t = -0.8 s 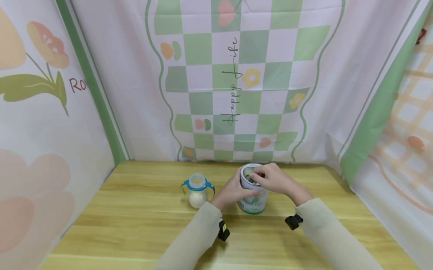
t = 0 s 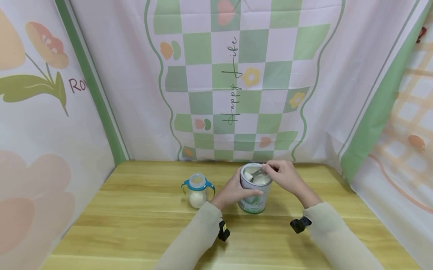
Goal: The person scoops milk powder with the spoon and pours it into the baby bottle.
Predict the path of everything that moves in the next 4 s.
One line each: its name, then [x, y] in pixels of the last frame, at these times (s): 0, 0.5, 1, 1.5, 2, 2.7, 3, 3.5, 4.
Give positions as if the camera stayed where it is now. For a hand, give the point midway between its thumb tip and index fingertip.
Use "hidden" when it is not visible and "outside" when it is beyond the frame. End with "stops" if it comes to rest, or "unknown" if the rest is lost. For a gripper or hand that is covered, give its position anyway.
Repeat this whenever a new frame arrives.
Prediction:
metal measuring spoon: [259, 172] [262, 171] [264, 172] [264, 172] [265, 173] [266, 172] [267, 171] [268, 170] [264, 167]
left hand: [265, 177] [265, 177] [265, 177] [265, 177] [264, 177] [264, 177] [265, 176] [256, 173] [252, 169]
right hand: [274, 171] [277, 170] [280, 173] [281, 173] [281, 173] [283, 171] [285, 170] [287, 168] [285, 166]

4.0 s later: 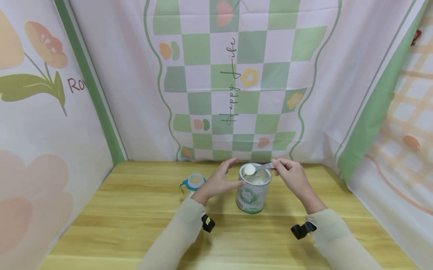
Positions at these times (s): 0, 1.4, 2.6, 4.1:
metal measuring spoon: [262, 167] [228, 165] [209, 169] [205, 181]
left hand: [250, 169] [219, 164] [209, 180] [209, 182]
right hand: [282, 166] [246, 163] [225, 168] [218, 184]

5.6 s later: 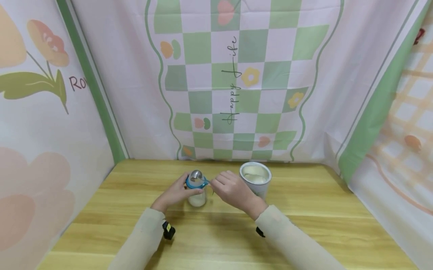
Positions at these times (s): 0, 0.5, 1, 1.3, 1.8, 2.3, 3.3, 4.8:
metal measuring spoon: [206, 181] [206, 177] [209, 175] [212, 173] [216, 171] [225, 169] [244, 165] [264, 171]
left hand: [209, 181] [209, 180] [209, 180] [209, 180] [208, 181] [208, 181] [217, 175] [249, 173]
right hand: [220, 184] [220, 182] [224, 177] [228, 175] [233, 171] [243, 169] [263, 164] [281, 170]

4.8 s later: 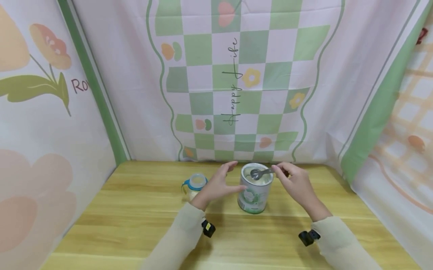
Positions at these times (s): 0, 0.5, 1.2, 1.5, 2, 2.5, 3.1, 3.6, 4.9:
metal measuring spoon: [266, 172] [263, 174] [260, 174] [257, 174] [253, 177] [252, 178] [252, 178] [252, 178] [261, 172]
left hand: [251, 174] [256, 175] [263, 175] stops
right hand: [283, 171] [277, 174] [271, 173] [267, 175] [264, 180] [264, 181] [264, 181] [264, 178] [276, 170]

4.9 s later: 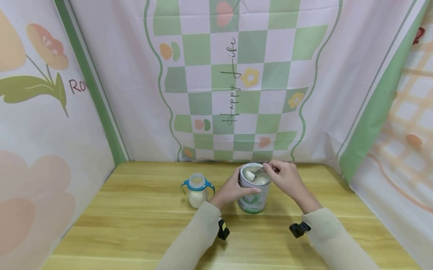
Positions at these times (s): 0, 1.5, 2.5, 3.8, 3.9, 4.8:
metal measuring spoon: [260, 172] [268, 172] [266, 169] [240, 163] [238, 164] [219, 166]
left hand: [262, 175] [262, 176] [259, 174] [233, 163] [230, 163] [211, 174]
right hand: [275, 170] [288, 171] [287, 167] [262, 161] [259, 162] [237, 165]

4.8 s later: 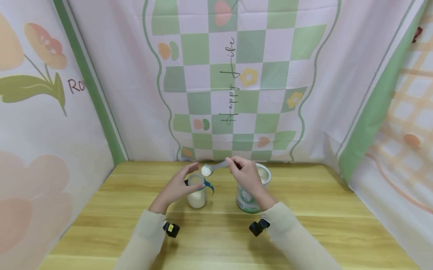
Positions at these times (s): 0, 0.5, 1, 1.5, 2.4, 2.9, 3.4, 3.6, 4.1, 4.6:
metal measuring spoon: [218, 166] [210, 170] [207, 173] [205, 178] [205, 180] [205, 181] [205, 180] [206, 179] [208, 176] [216, 174]
left hand: [210, 173] [209, 181] stops
right hand: [236, 164] [224, 168] [219, 173] [217, 180] [221, 184] [221, 184] [222, 184] [222, 184] [223, 178] [234, 176]

